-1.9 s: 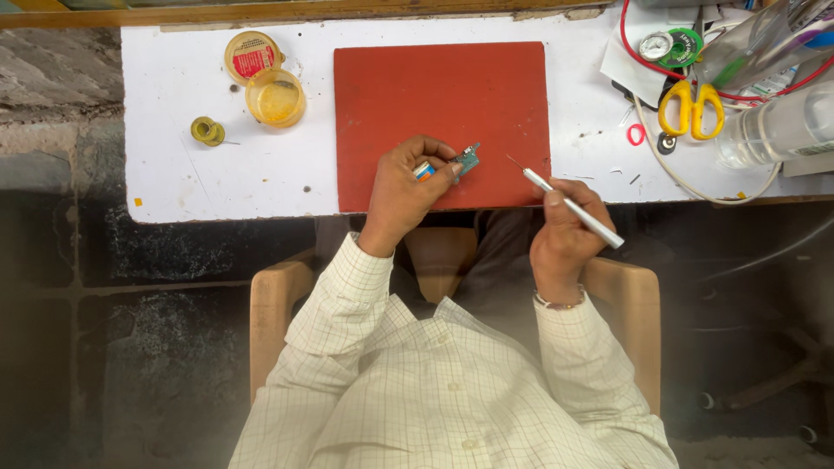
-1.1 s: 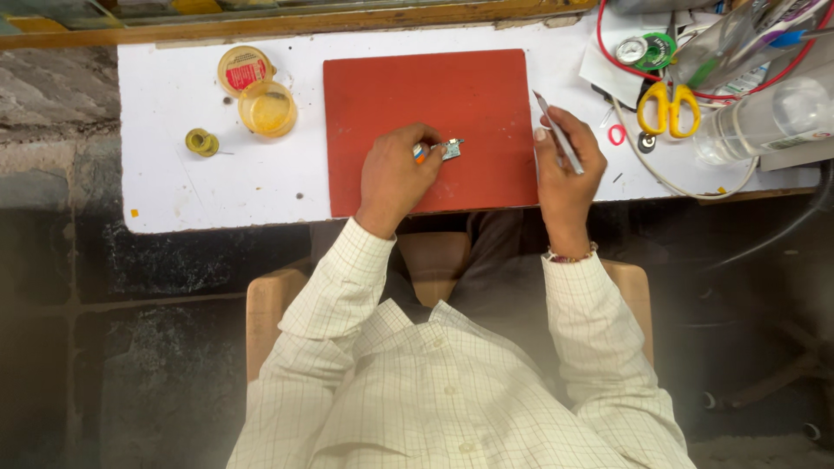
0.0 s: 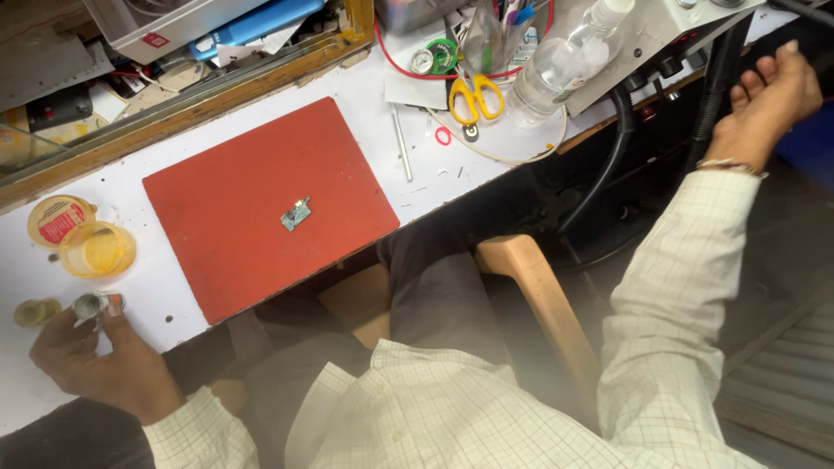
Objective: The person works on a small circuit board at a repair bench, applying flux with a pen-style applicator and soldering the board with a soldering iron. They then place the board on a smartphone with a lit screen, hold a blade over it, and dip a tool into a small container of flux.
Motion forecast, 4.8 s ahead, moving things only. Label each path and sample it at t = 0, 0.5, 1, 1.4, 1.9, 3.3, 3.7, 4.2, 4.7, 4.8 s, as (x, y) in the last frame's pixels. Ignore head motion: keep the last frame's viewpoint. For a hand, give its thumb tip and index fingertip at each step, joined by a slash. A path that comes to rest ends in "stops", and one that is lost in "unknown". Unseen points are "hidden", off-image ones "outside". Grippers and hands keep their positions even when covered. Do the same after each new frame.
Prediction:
small green circuit board: (296, 215) (296, 215) (282, 200) (277, 201) (267, 201) stops
small paste jar with blue and orange label: (95, 306) (110, 284) stops
soldering iron with dark handle: hidden hidden hidden (384, 234) (337, 234) (331, 230) (330, 230) (332, 229) stops
left hand: (120, 310)/(74, 314) (230, 273)/(210, 268) (275, 215)/(265, 200) (265, 214)/(258, 201) (257, 213)/(248, 200) stops

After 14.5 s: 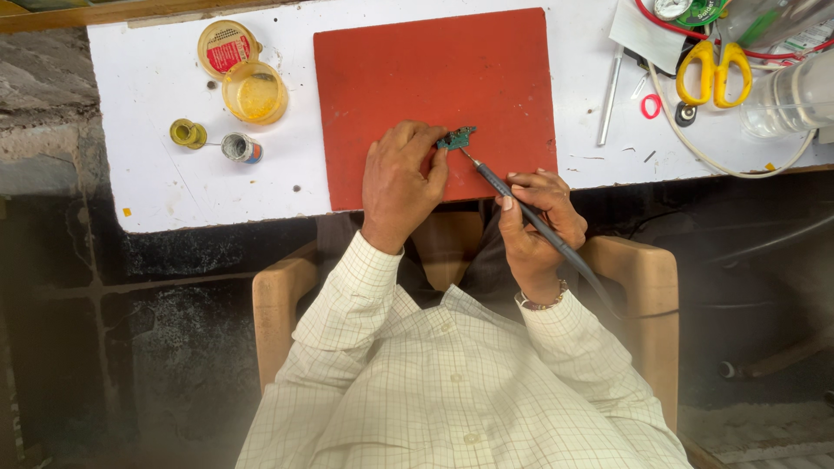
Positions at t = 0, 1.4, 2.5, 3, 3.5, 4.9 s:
small green circuit board: (456, 138) (458, 140) (457, 142) (465, 152) (497, 173) (496, 155)
soldering iron with dark handle: (525, 211) (523, 213) (585, 216) outside outside hidden
left hand: (442, 151)/(441, 133) (444, 151)/(444, 132) (441, 154)/(442, 136) (447, 162)/(455, 145) (480, 183)/(492, 165) (478, 163)/(485, 142)
right hand: (510, 194)/(519, 193) (505, 196)/(512, 195) (574, 199)/(585, 194) outside outside unknown

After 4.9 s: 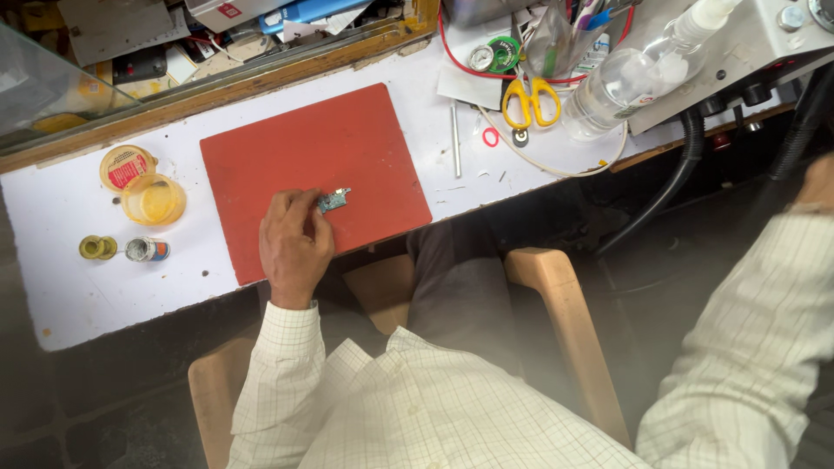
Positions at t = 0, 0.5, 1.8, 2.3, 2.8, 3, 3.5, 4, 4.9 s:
small green circuit board: (334, 201) (318, 214) (284, 213) (276, 211) (266, 200) stops
tiny thin metal strip: (502, 176) (502, 176) hidden hidden hidden (397, 195) (395, 195) (394, 193) (406, 190)
left hand: (317, 211)/(316, 193) (309, 221)/(304, 205) (289, 220)/(283, 203) (285, 217)/(278, 201) (342, 204)/(341, 190) (357, 193)/(359, 185) (356, 190)/(363, 193) (353, 189)/(360, 194) (284, 202)/(270, 182)

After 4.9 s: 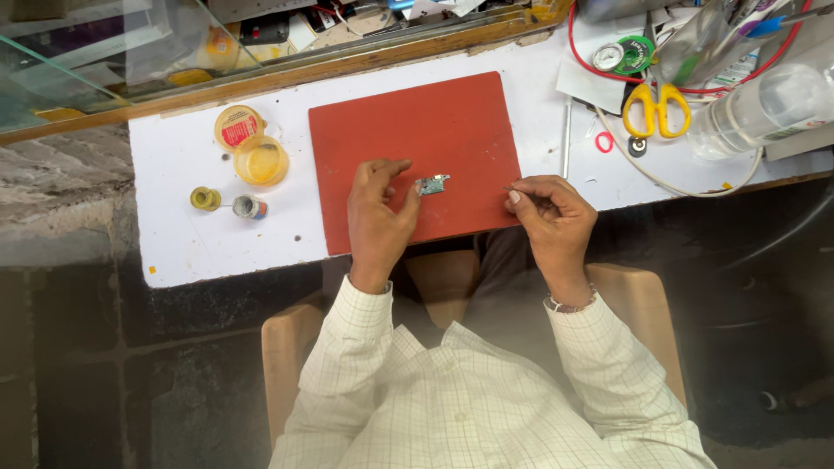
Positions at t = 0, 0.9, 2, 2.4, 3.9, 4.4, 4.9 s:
small green circuit board: (433, 185) (418, 193) (400, 191) (400, 192) (406, 198) stops
tiny thin metal strip: (508, 190) (437, 194) (423, 193) (451, 164) (461, 168) stops
left hand: (419, 188)/(408, 166) (415, 199)/(415, 185) (404, 198)/(405, 181) (403, 201)/(405, 183) stops
right hand: (515, 195)/(517, 188) (443, 200)/(442, 192) (429, 197)/(427, 189) (458, 168)/(459, 160) (474, 174)/(482, 163) (468, 169)/(468, 150) (467, 169)/(467, 151)

